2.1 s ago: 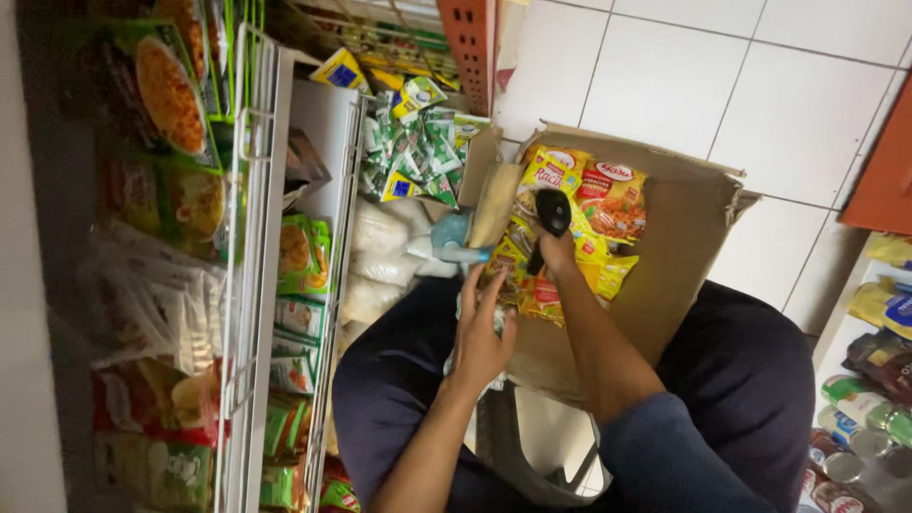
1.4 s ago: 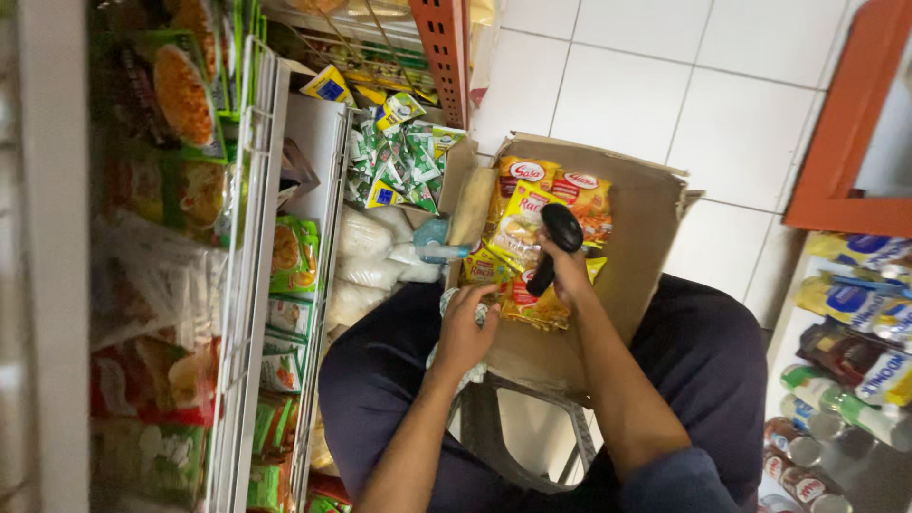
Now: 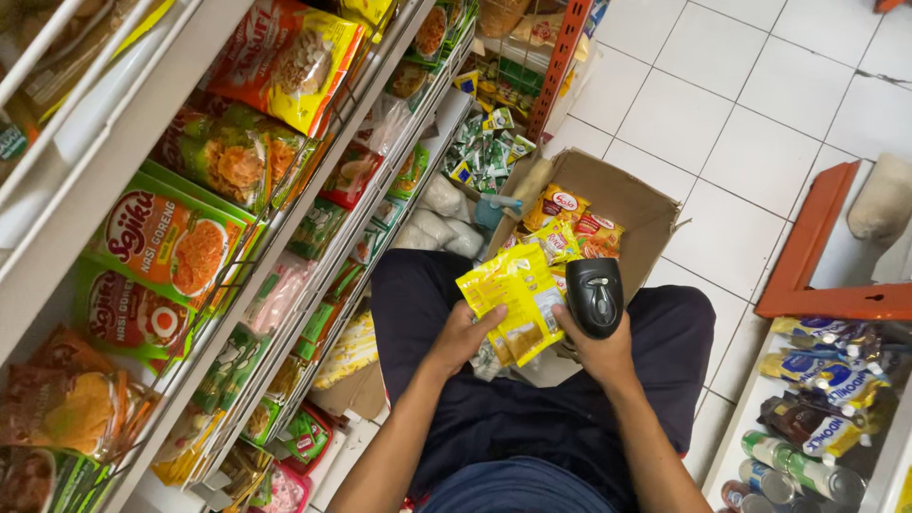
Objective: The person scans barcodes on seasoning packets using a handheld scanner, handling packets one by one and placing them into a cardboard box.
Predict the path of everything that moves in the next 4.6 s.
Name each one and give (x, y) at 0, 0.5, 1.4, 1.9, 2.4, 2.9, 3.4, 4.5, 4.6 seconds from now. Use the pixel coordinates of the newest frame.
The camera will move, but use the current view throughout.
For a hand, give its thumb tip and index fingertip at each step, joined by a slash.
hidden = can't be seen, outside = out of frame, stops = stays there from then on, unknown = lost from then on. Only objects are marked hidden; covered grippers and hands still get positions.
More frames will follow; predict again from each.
black handheld barcode scanner: (594, 296) (591, 292) (574, 326) (564, 324) (538, 332) (540, 330) (565, 305) (535, 317) (541, 310)
white checkered cloth: (492, 363) (492, 363) (492, 363) (492, 363) (492, 363) (492, 363) (509, 309) (484, 303) (487, 301)
yellow Racik seasoning packets: (514, 302) (518, 312) (482, 279) (483, 278) (480, 261) (479, 262) (467, 254) (482, 251) (476, 257)
left hand: (504, 311)/(515, 302) (509, 329)/(519, 302) (472, 297)/(476, 281) (475, 296)/(480, 279) (477, 280)/(481, 267) (476, 281)/(481, 270) (460, 266)/(466, 249) (481, 291)/(496, 271) (468, 287)/(486, 270)
right hand: (553, 313)/(564, 303) (552, 318)/(563, 290) (558, 354)/(565, 334) (549, 355)/(557, 338) (519, 358)/(526, 347) (521, 355)/(525, 343) (518, 330)/(538, 294) (507, 330)/(522, 308) (512, 328)/(529, 307)

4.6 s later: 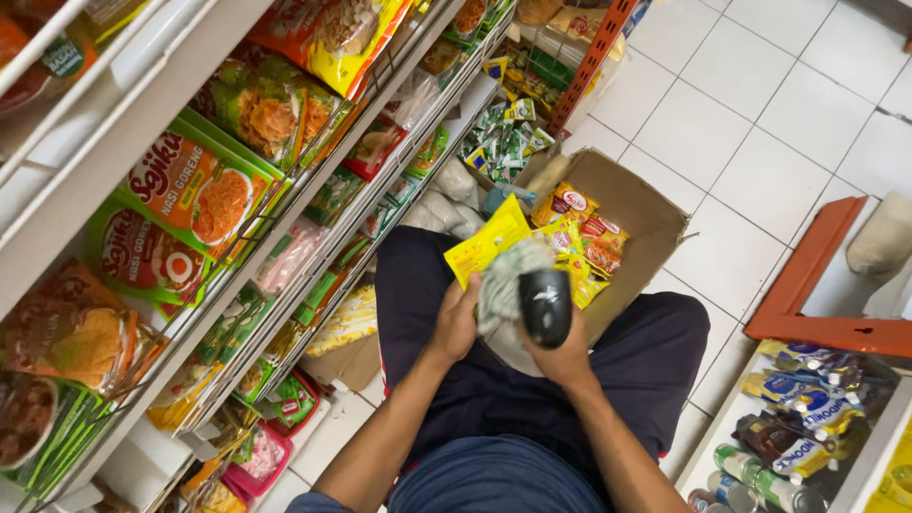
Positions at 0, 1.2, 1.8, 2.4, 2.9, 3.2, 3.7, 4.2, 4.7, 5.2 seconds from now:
black handheld barcode scanner: (544, 306) (605, 296) (686, 301) (549, 311) (590, 291) (559, 310) (562, 300) (599, 290) (625, 284) (545, 282)
white checkered cloth: (504, 285) (571, 345) (636, 325) (524, 293) (555, 331) (515, 319) (520, 318) (547, 295) (564, 285) (508, 299)
yellow Racik seasoning packets: (486, 247) (497, 311) (451, 278) (524, 255) (503, 305) (497, 280) (495, 277) (463, 287) (481, 274) (478, 278)
left hand: (475, 275)/(495, 260) (469, 282)/(501, 279) (437, 262)/(454, 258) (507, 284)/(522, 275) (493, 280)/(508, 268) (498, 286)/(511, 268) (482, 308)/(507, 292) (451, 277)/(469, 272) (461, 271)/(485, 272) (464, 284)/(495, 285)
right hand: (513, 321)/(533, 302) (596, 345)/(560, 299) (644, 329)/(618, 297) (522, 318)/(566, 279) (561, 321)/(557, 289) (520, 327)/(542, 299) (522, 320)/(538, 293) (556, 303)/(576, 282) (573, 292)/(591, 285) (505, 296)/(532, 274)

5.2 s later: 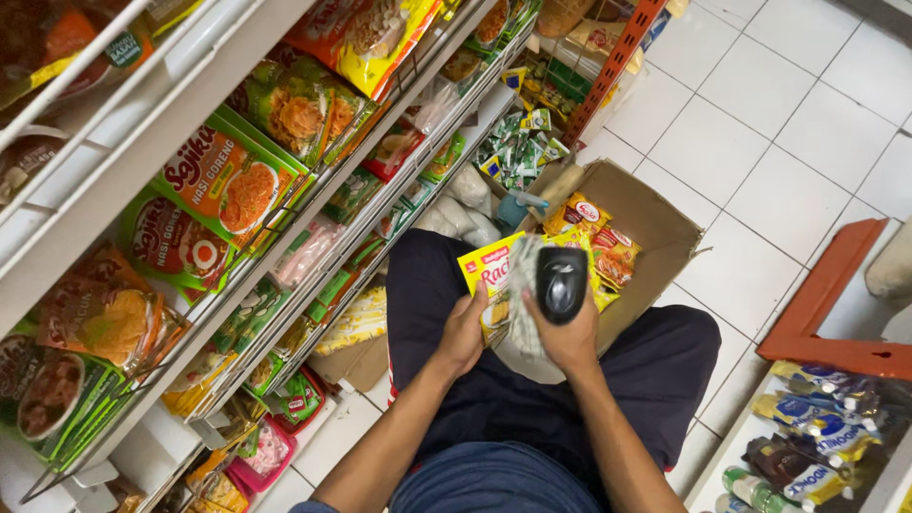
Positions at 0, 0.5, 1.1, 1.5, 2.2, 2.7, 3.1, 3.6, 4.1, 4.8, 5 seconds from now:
black handheld barcode scanner: (560, 284) (573, 290) (580, 299) (571, 281) (572, 240) (544, 236) (554, 206) (548, 131) (501, 20) outside outside
white checkered cloth: (524, 296) (534, 342) (512, 360) (484, 361) (433, 333) (443, 321) (427, 305) (358, 251) (339, 261) (262, 223) (253, 215)
yellow Racik seasoning packets: (493, 278) (485, 266) (498, 276) (491, 275) (451, 230) (459, 225) (464, 199) (420, 119) (290, 0) outside outside
left hand: (479, 283)/(510, 285) (440, 252)/(480, 238) (460, 261)/(500, 252) (484, 273)/(496, 266) (394, 251)/(387, 218) (418, 240)/(406, 201) (402, 240)/(357, 188) (408, 218)/(339, 141) (314, 165)/(228, 109) (184, 93)/(130, 22) (178, 93)/(130, 16)
right hand: (520, 296)/(547, 275) (543, 311)/(550, 289) (562, 316)/(559, 288) (535, 301)/(549, 270) (526, 254)/(543, 220) (503, 258)/(522, 219) (502, 230)/(516, 200) (477, 166)/(498, 113) (417, 95)/(421, 41) outside outside

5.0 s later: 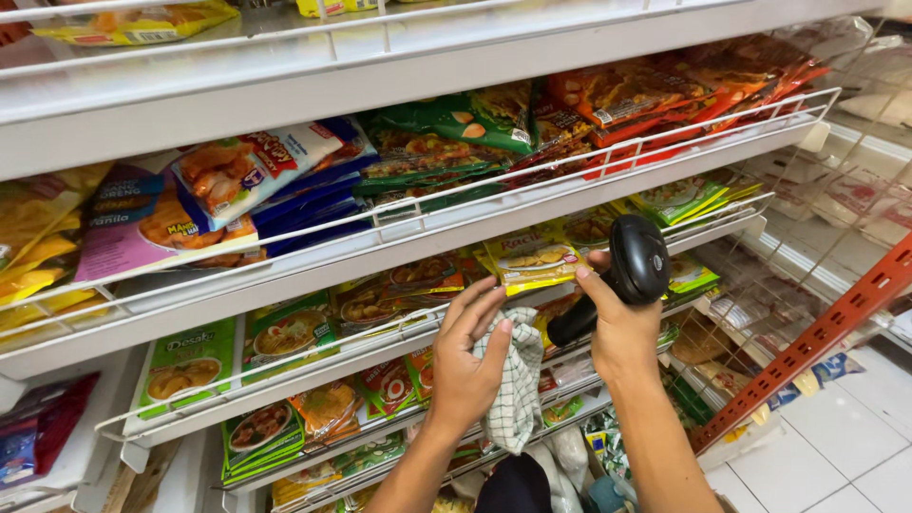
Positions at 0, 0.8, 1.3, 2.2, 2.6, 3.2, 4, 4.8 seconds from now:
black handheld barcode scanner: (634, 262) (597, 267) (564, 270) outside outside outside outside outside
white checkered cloth: (513, 382) (506, 406) (494, 414) outside outside outside stops
yellow Racik seasoning packets: (532, 256) (522, 256) (513, 254) hidden hidden hidden hidden hidden
left hand: (508, 321)/(505, 290) (530, 336)/(517, 289) (534, 333)/(514, 280) (646, 505)/(654, 498) outside outside outside outside
right hand: (581, 274)/(607, 250) (555, 285)/(570, 279) (555, 298)/(557, 268) outside outside outside outside outside

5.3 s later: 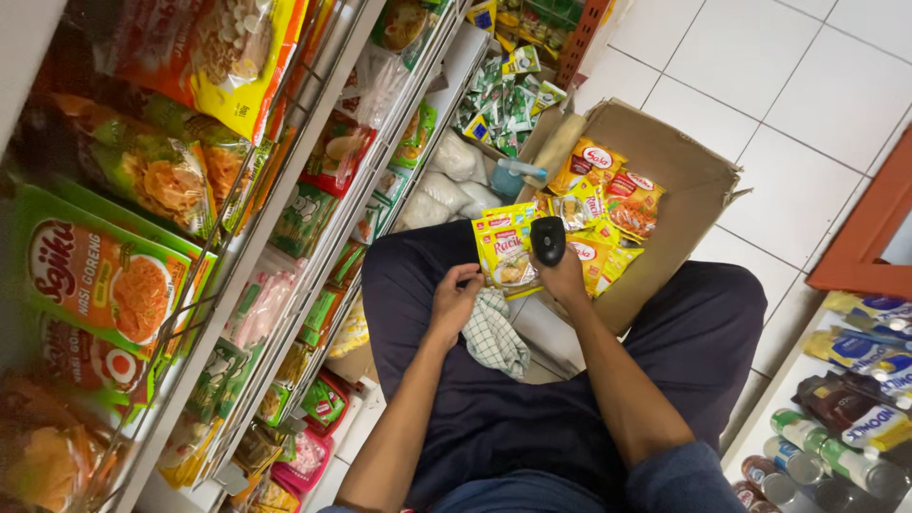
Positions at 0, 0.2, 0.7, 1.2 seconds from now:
left hand: (480, 280)/(477, 268) (484, 273)/(466, 255) (493, 266)/(476, 246) (490, 271)/(473, 248)

